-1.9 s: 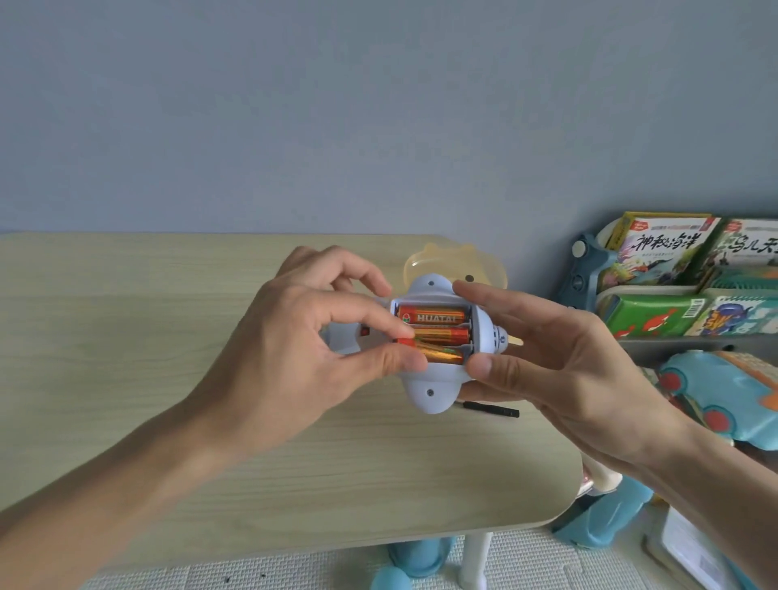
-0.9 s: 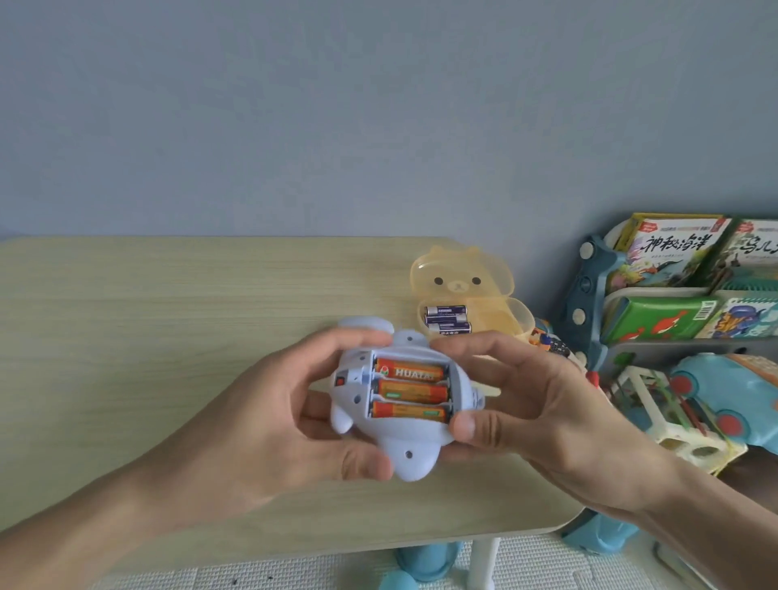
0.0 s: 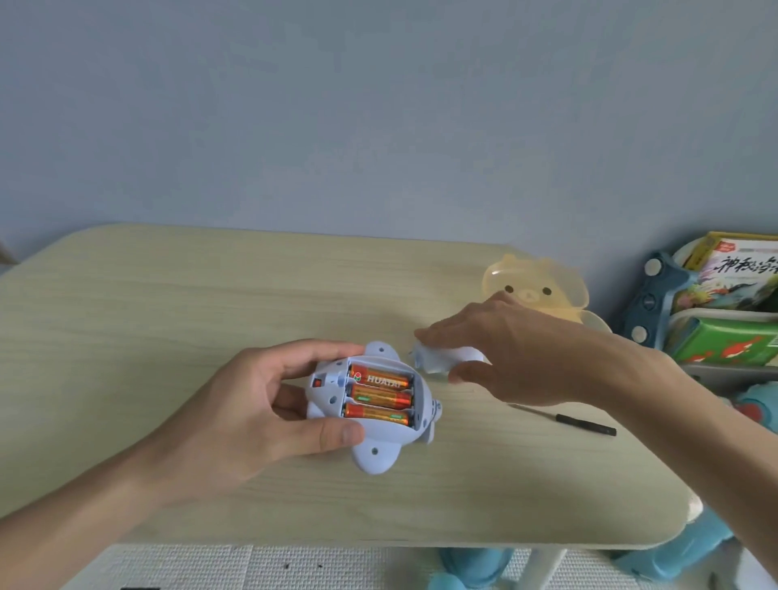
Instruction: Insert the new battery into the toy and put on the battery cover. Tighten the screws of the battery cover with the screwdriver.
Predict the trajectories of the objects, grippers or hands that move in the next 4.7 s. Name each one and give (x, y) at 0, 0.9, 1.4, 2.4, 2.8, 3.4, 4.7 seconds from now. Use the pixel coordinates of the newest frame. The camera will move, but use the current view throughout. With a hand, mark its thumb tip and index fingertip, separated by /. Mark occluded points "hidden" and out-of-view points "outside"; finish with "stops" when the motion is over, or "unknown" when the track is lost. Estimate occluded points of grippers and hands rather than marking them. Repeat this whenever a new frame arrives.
light blue toy airplane: (374, 401) (381, 402) (380, 404) (445, 409) (502, 413) (524, 415) (507, 409)
light blue battery cover: (447, 359) (398, 377) (399, 381) (462, 399) (526, 406) (548, 410) (526, 402)
small black screwdriver: (565, 420) (565, 420) (565, 420) (565, 420) (598, 353) (579, 388) (548, 369)
left hand: (350, 439)/(365, 354) (378, 425)/(380, 350) (367, 363)/(385, 352) (422, 443)/(435, 357) (492, 446)/(486, 356) (514, 442)/(508, 355) (488, 437)/(487, 359)
right hand: (444, 369)/(414, 332) (398, 427)/(381, 346) (389, 442)/(390, 362) (612, 466)/(588, 424) (668, 374)/(656, 360) (542, 401)/(522, 397) (605, 367)/(573, 367)

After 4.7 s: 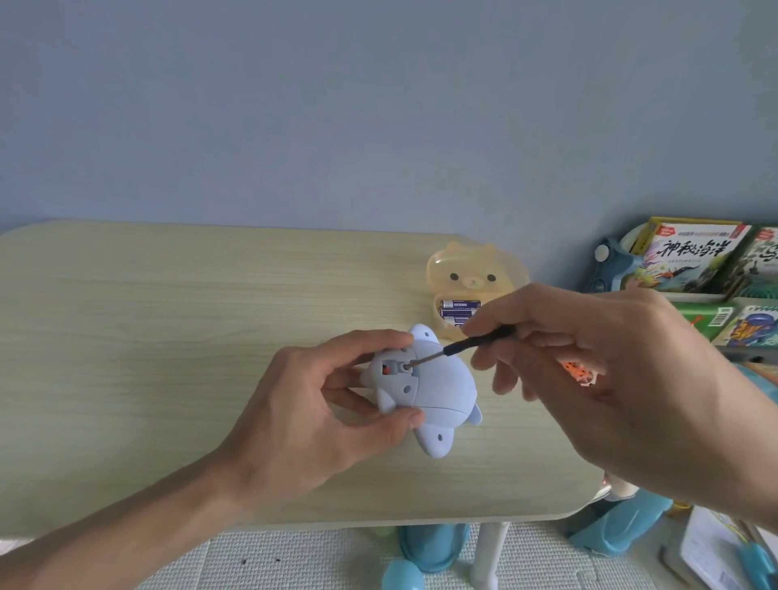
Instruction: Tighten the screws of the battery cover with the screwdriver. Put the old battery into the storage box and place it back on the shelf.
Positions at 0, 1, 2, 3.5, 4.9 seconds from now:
light blue toy airplane: (425, 388) (378, 297) stops
light blue battery cover: (442, 381) (387, 286) stops
small black screwdriver: (459, 347) (485, 403) (475, 422) (475, 422) (689, 219)
yellow bear-face storage box: (474, 285) (474, 285) (474, 285) (495, 331) (518, 191)
left hand: (410, 417)/(408, 340) (358, 304)/(358, 265) (405, 204)/(399, 207) (474, 355)/(478, 297) (526, 223)/(510, 152)
right hand: (502, 340)/(470, 342) (515, 393)/(507, 400) (538, 338)/(536, 248) (545, 352)/(521, 301) (730, 227)/(723, 209)

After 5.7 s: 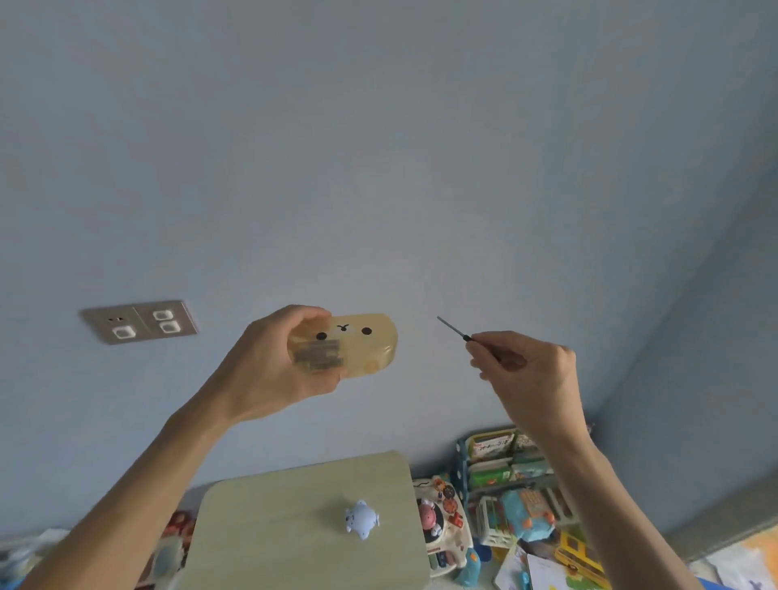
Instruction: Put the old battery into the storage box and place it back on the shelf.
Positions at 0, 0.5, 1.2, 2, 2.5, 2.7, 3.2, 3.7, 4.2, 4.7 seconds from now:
small black screwdriver: (466, 337) outside hidden hidden hidden hidden outside outside outside outside
yellow bear-face storage box: (344, 346) (584, 362) outside outside outside outside outside outside outside outside
left hand: (338, 379)/(332, 318) (560, 387)/(578, 319) outside outside outside outside outside outside outside outside
right hand: (479, 350)/(475, 343) outside unknown

